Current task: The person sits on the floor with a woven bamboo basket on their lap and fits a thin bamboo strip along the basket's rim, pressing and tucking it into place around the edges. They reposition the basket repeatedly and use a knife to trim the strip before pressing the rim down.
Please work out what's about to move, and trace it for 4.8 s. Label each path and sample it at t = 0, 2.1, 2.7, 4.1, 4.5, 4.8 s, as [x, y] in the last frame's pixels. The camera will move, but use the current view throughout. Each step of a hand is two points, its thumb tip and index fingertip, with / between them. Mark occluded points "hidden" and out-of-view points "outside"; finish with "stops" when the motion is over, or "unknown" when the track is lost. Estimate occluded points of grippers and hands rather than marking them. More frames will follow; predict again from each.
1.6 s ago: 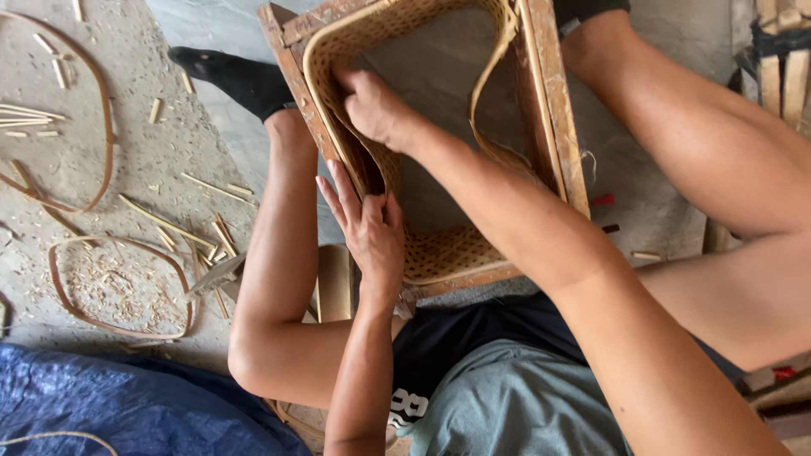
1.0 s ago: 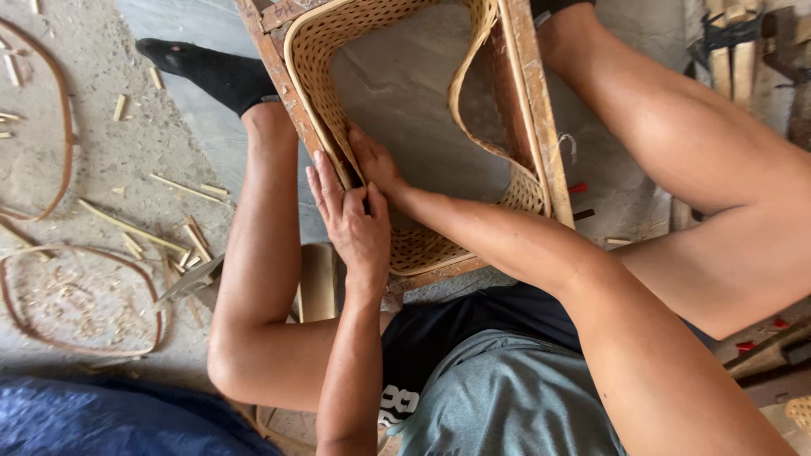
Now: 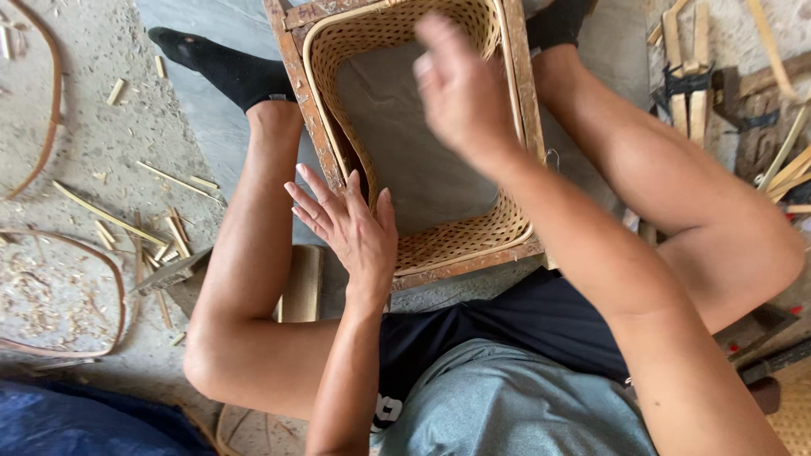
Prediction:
woven bamboo basket in wooden mold frame: [416, 133] [424, 154] [434, 171] [439, 146] [442, 143] [439, 135]
left hand: [390, 190]/[366, 171] [463, 141]/[446, 113] [376, 197]/[378, 193] [520, 93]/[499, 70] [521, 88]/[499, 66] [538, 84]/[504, 58]
right hand: [420, 65]/[425, 30] [524, 91]/[530, 67] [421, 303]/[415, 287] [518, 93]/[558, 20] [531, 80]/[553, 21] [575, 55]/[582, 47]

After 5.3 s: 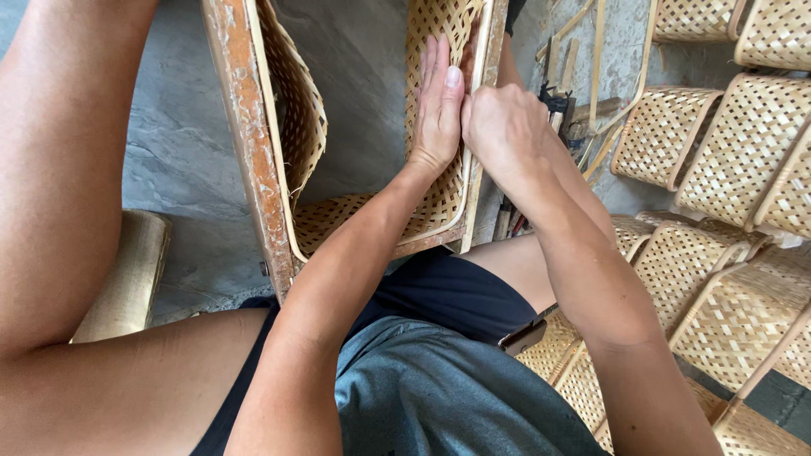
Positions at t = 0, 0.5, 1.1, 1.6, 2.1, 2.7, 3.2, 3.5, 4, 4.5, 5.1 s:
woven bamboo basket in wooden mold frame: [361, 108] [365, 112] [358, 102] [334, 89] [331, 114] [309, 123] [314, 124] [306, 109] [314, 95] [345, 87] [308, 86]
left hand: [452, 73]/[438, 35] [469, 74]/[445, 30] [446, 84]/[421, 47] [415, 95]/[395, 70] [266, 142]/[245, 102] [233, 128]/[180, 74] [233, 129]/[168, 77] [222, 138]/[165, 63] [233, 140]/[164, 58] [329, 114]/[334, 66] [399, 78]/[376, 47]
right hand: [469, 94]/[485, 116] [476, 94]/[493, 123] [461, 63]/[496, 19] [431, 60]/[474, 24] [265, 57]/outside [196, 30]/outside [207, 80]/[189, 41] [211, 85]/[189, 44] [224, 54]/[206, 16] [418, 105]/[485, 50] [493, 68]/[488, 59]

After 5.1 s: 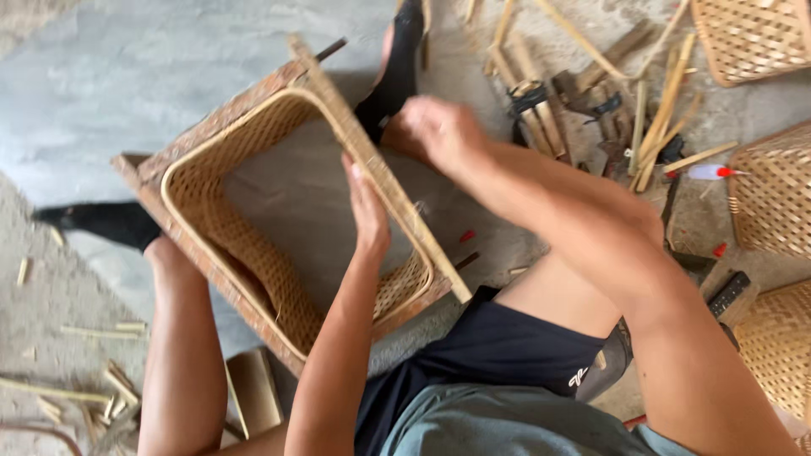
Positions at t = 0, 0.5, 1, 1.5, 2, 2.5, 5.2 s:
woven bamboo basket in wooden mold frame: [298, 215] [301, 212] [293, 231] stops
thin rectangular bamboo hoop: [621, 19] outside [288, 227] [263, 186] [273, 171] [283, 182] [315, 196]
left hand: [357, 168]/[345, 152] [324, 187]/[329, 172] [216, 333]/[195, 292] [232, 247]/[217, 228] [274, 227]/[255, 218] [276, 226]/[276, 232] unknown
right hand: [410, 114]/[405, 109] [583, 9]/[583, 10] [414, 198]/[395, 176] [354, 151]/[340, 109] [335, 171]/[328, 125] [340, 164]/[345, 140] [361, 166]/[361, 151]

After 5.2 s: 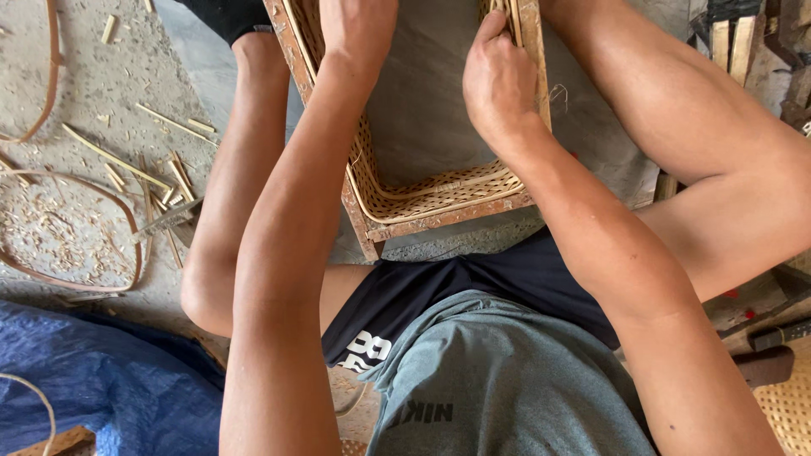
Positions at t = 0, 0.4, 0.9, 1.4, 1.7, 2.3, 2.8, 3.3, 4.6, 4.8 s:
woven bamboo basket in wooden mold frame: [418, 76] [418, 76] [418, 76] [418, 76] [418, 76] [418, 76] [418, 76] [418, 76] [407, 99] [403, 106]
thin rectangular bamboo hoop: [424, 63] [424, 67] [415, 81] [410, 70] [416, 84] [430, 119] [429, 104] [411, 89] [407, 96] [403, 101]
right hand: [489, 44]/[499, 24] [489, 40]/[498, 29] [471, 58]/[474, 47] [461, 66]/[462, 69] [502, 46]/[509, 19] [500, 185]/[510, 184] [506, 193]/[516, 195] [448, 137]/[451, 144] [345, 79]/[325, 47] [333, 74]/[321, 52]

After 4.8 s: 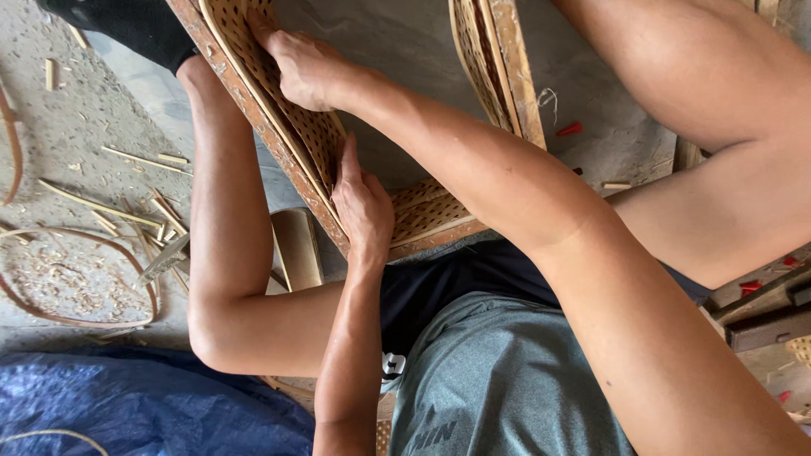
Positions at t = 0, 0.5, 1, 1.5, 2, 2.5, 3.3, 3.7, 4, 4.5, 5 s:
woven bamboo basket in wooden mold frame: [374, 95] [378, 95] [378, 68] [385, 69] [385, 78] [410, 101] [401, 132] [404, 123] [406, 133] [376, 89] [385, 78]
thin rectangular bamboo hoop: [374, 89] [385, 89] [373, 68] [359, 83] stops
left hand: [361, 175]/[346, 132] [354, 173]/[332, 131] [359, 178]/[336, 138] [319, 145]/[243, 128] [310, 145]/[239, 117] [322, 158]/[241, 133] [311, 174]/[250, 163] [304, 178]/[245, 164] [302, 172]/[243, 154] [472, 71]/[442, 27] [492, 16]/outside
right hand: [292, 68]/[274, 43] [419, 220]/[421, 220] [328, 55]/[303, 13] [339, 102]/[296, 55] [506, 35]/outside [524, 23]/outside [531, 171]/[554, 109] [515, 177]/[538, 103] [503, 148]/[533, 79] [718, 88]/[717, 56] outside

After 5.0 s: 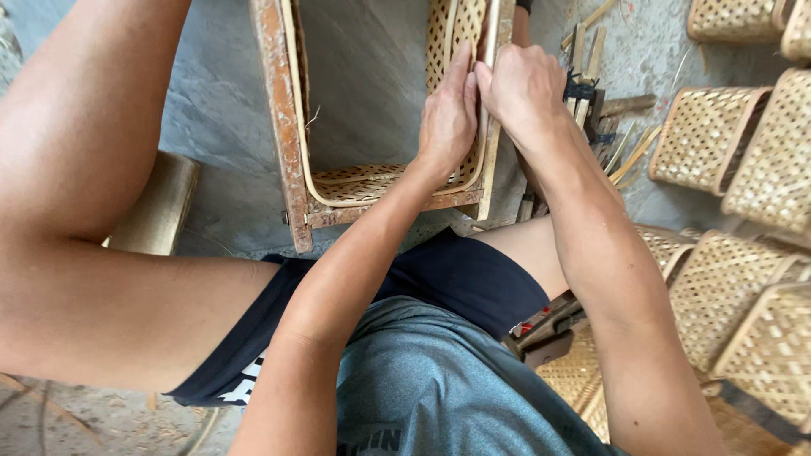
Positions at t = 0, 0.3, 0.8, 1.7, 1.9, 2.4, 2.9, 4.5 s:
woven bamboo basket in wooden mold frame: [387, 76] [383, 84] [387, 80] [401, 66] [424, 81] [418, 74] [405, 74] [382, 43]
left hand: [470, 77]/[463, 45] [483, 75]/[480, 38] [479, 97]/[488, 49] outside [298, 1]/outside [295, 6]/outside [264, 7]/outside [328, 104]/[279, 54]
right hand: [480, 68]/[504, 72] [497, 58]/[513, 78] [504, 29]/[517, 22] [495, 36]/[518, 32] [506, 39]/[525, 32] [506, 41]/[531, 25] [498, 37]/[514, 26] [449, 15]/outside

